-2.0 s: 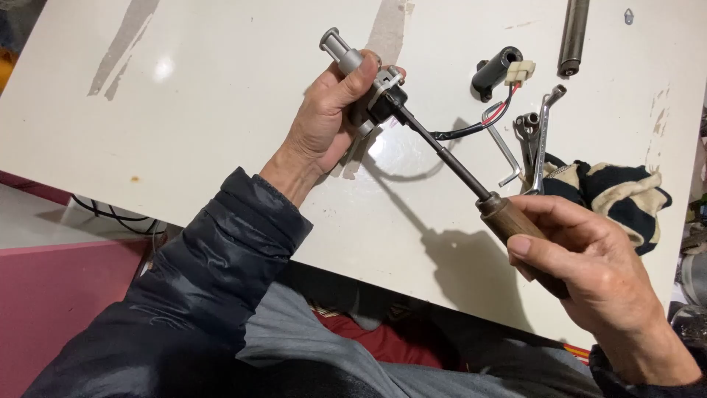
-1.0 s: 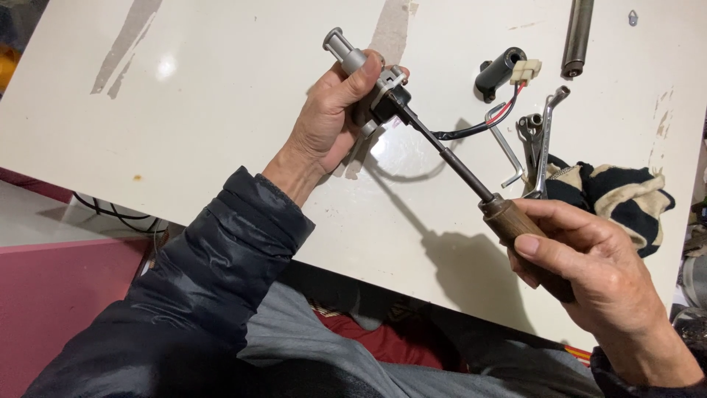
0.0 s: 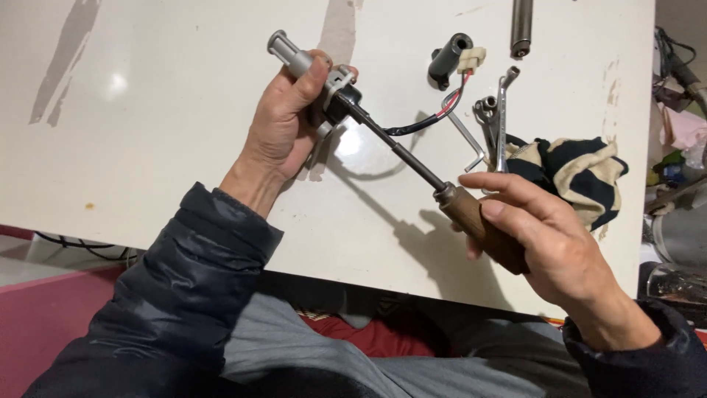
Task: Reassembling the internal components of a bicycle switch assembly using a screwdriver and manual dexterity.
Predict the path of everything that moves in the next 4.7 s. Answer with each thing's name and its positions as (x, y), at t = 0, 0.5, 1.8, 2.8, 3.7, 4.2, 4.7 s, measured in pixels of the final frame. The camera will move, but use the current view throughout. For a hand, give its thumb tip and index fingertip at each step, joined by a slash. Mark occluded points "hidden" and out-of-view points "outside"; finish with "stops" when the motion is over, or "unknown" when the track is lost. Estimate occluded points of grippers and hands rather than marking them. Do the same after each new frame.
left hand: (314, 72)/(329, 62) (338, 97)/(336, 66) (340, 94)/(336, 75) (337, 94)/(332, 76) (339, 101)/(334, 76) stops
right hand: (489, 211)/(459, 181) (471, 228)/(453, 204) (473, 235)/(470, 178) (469, 222)/(459, 177) (482, 204)/(447, 191) (480, 205)/(451, 186) (481, 210)/(458, 182)

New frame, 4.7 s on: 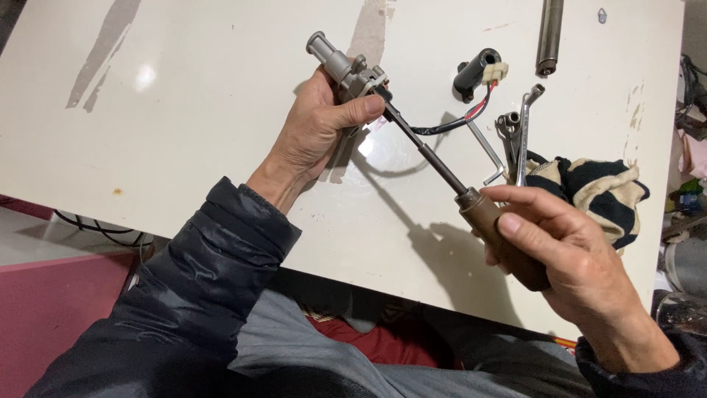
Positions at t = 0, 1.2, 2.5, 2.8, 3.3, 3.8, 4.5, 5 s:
right hand: (506, 223)/(483, 194) (501, 237)/(489, 193) (498, 235)/(486, 190) (507, 219)/(479, 196) (509, 225)/(488, 193) (507, 220)/(469, 202) (488, 243)/(480, 197) (487, 241)/(474, 199)

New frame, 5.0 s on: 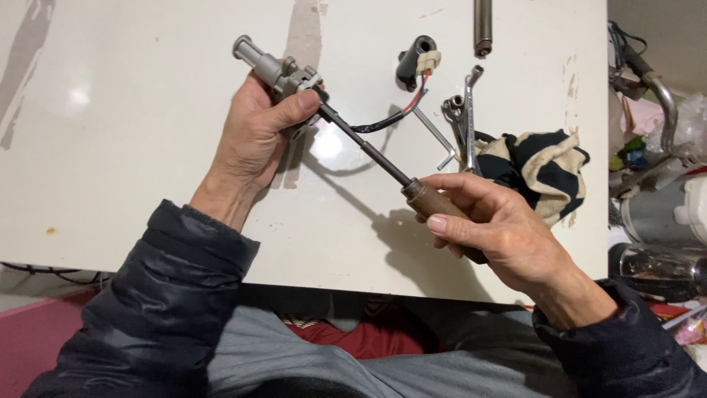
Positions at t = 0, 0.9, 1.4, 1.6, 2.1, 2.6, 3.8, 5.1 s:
right hand: (436, 225)/(421, 186) (445, 220)/(424, 186) (456, 200)/(424, 178) (447, 208)/(419, 187) (446, 209)/(418, 186) (433, 228)/(430, 187) (457, 180)/(422, 193) (438, 224)/(427, 184)

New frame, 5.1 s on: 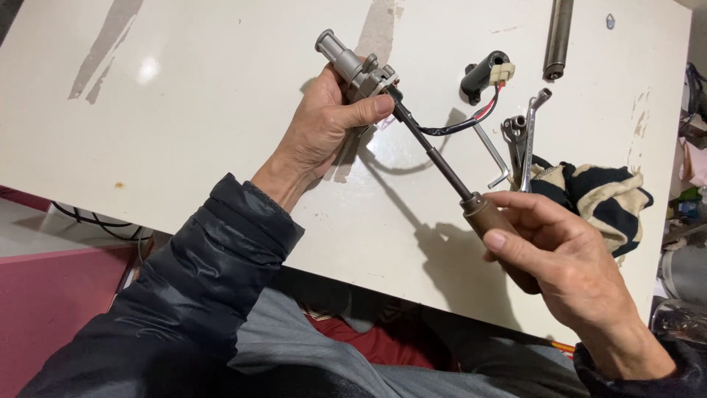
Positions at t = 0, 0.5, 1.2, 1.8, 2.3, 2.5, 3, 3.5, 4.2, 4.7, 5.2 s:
silver switch assembly with cable: (367, 83) (369, 84) (370, 85) (371, 86) (372, 86) (370, 85) (373, 87) (372, 86) (374, 89) (377, 92) (379, 93)
wooden-handled screwdriver: (467, 197) (466, 200) (468, 202) (464, 207) (464, 207) (470, 204) (470, 206) (467, 206) (483, 209) stops
left hand: (383, 107)/(379, 83) (387, 111)/(381, 76) (388, 110)/(383, 78) (389, 112)/(385, 76) (392, 113)/(386, 78) (389, 111)/(384, 77) (392, 115)/(387, 75) (392, 115)/(387, 78) (389, 116)/(385, 75) (392, 122)/(388, 82) (396, 125)/(391, 85)
right hand: (493, 242)/(485, 200) (483, 246)/(474, 213) (493, 245)/(480, 203) (489, 242)/(471, 203) (476, 248)/(470, 212) (517, 217)/(481, 205) (485, 248)/(475, 215) (494, 233)/(470, 210) (491, 246)/(485, 224) (489, 245)/(480, 227) (481, 249)/(480, 216)

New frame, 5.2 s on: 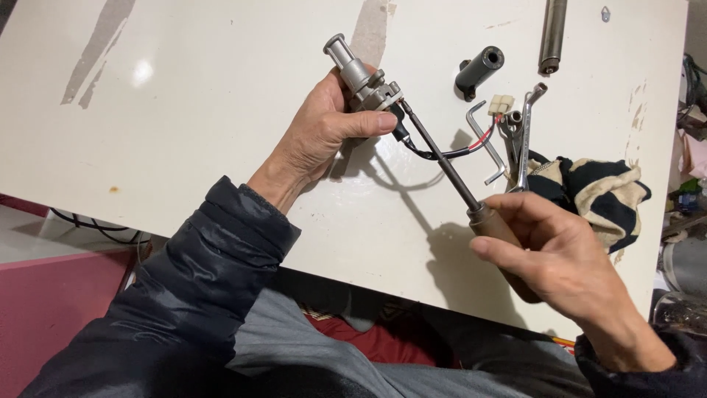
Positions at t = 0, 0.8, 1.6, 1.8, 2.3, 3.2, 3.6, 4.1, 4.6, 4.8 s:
silver switch assembly with cable: (370, 93) (375, 98) (374, 96) (374, 97) (373, 95) (378, 99) (369, 93) (361, 88) (361, 88) (354, 86)
wooden-handled screwdriver: (474, 206) (469, 205) (470, 208) (473, 207) (475, 209) (474, 209) (464, 209) (464, 201) (465, 199) (457, 199)
left hand: (387, 124)/(382, 84) (391, 132)/(386, 86) (393, 128)/(388, 88) (391, 128)/(385, 89) (389, 125)/(385, 87) (392, 131)/(388, 89) (388, 124)/(382, 90) (380, 114)/(377, 73) (383, 117)/(377, 76) (376, 111)/(371, 78)
right hand: (478, 246)/(476, 213) (475, 223)/(464, 204) (471, 240)/(462, 194) (491, 225)/(465, 195) (473, 246)/(470, 205) (472, 240)/(466, 197) (480, 251)/(464, 203) (480, 254)/(478, 195) (478, 252)/(476, 200) (482, 253)/(469, 205)

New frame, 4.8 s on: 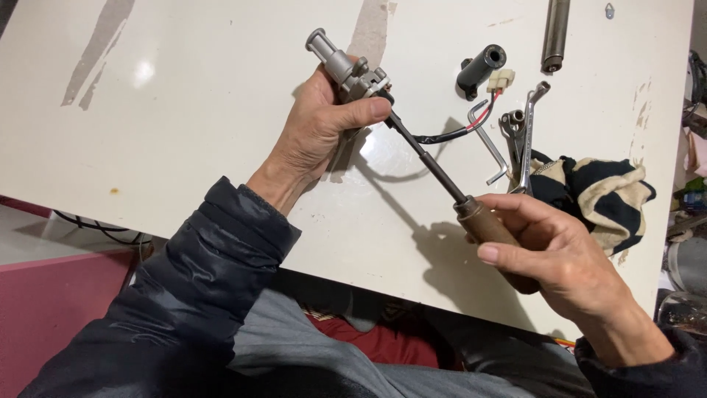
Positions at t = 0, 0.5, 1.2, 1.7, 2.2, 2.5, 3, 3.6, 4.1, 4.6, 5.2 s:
silver switch assembly with cable: (358, 84) (358, 80) (358, 83) (359, 83) (361, 84) (358, 83) (357, 80) (369, 86) (375, 89) (388, 98) (409, 107)
wooden-handled screwdriver: (461, 199) (466, 189) (459, 197) (461, 199) (468, 194) (483, 184) (507, 185) (500, 181) (491, 186) stops
left hand: (380, 110)/(375, 76) (377, 106)/(373, 66) (383, 112)/(375, 73) (381, 113)/(376, 78) (379, 111)/(375, 76) (375, 104)/(372, 81) (365, 79)/(372, 74) (381, 97)/(382, 91) (385, 102)/(386, 89) (402, 121)/(398, 94) (408, 123)/(417, 97)
right hand: (486, 253)/(473, 205) (492, 242)/(489, 187) (490, 222)/(462, 220) (484, 233)/(460, 218) (465, 246)/(476, 197) (488, 240)/(489, 192) (500, 221)/(515, 187) (500, 213)/(515, 181) (487, 211)/(518, 176) (443, 182)/(488, 135) (408, 149)/(443, 118)

